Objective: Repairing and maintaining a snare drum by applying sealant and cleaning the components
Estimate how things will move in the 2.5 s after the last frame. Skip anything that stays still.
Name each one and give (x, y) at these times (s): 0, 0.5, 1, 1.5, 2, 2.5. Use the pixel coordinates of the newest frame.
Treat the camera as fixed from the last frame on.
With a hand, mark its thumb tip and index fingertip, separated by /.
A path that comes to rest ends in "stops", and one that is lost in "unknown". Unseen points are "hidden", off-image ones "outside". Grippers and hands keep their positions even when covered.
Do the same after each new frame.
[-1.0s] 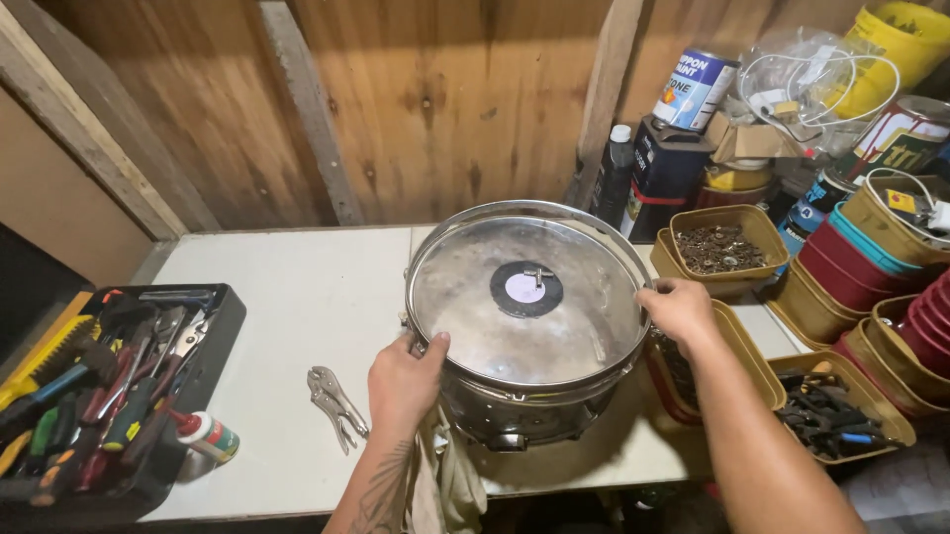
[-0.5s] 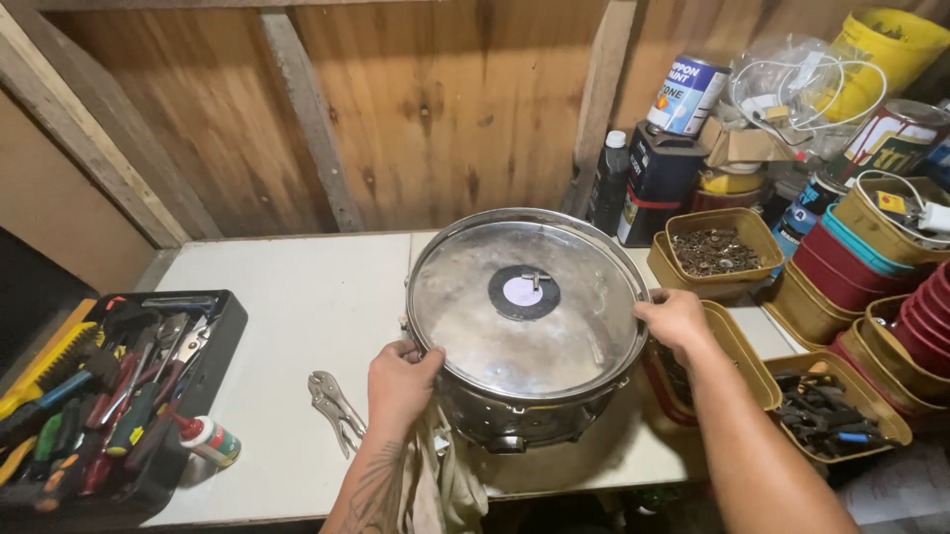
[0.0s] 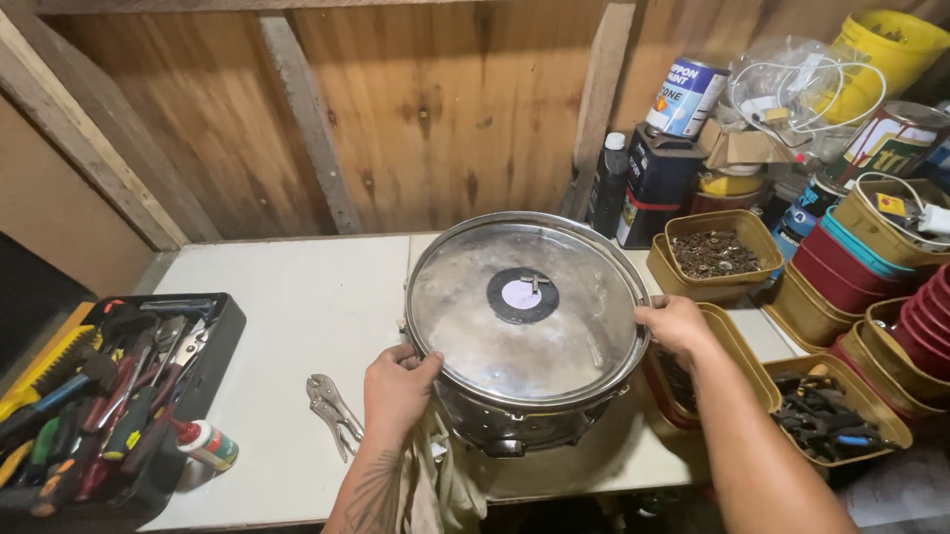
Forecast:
right hand: (632, 317)/(644, 311) (636, 306)/(646, 292) (634, 309)/(644, 295) (639, 303)/(645, 293) (636, 291)/(643, 288) (635, 293)/(641, 288)

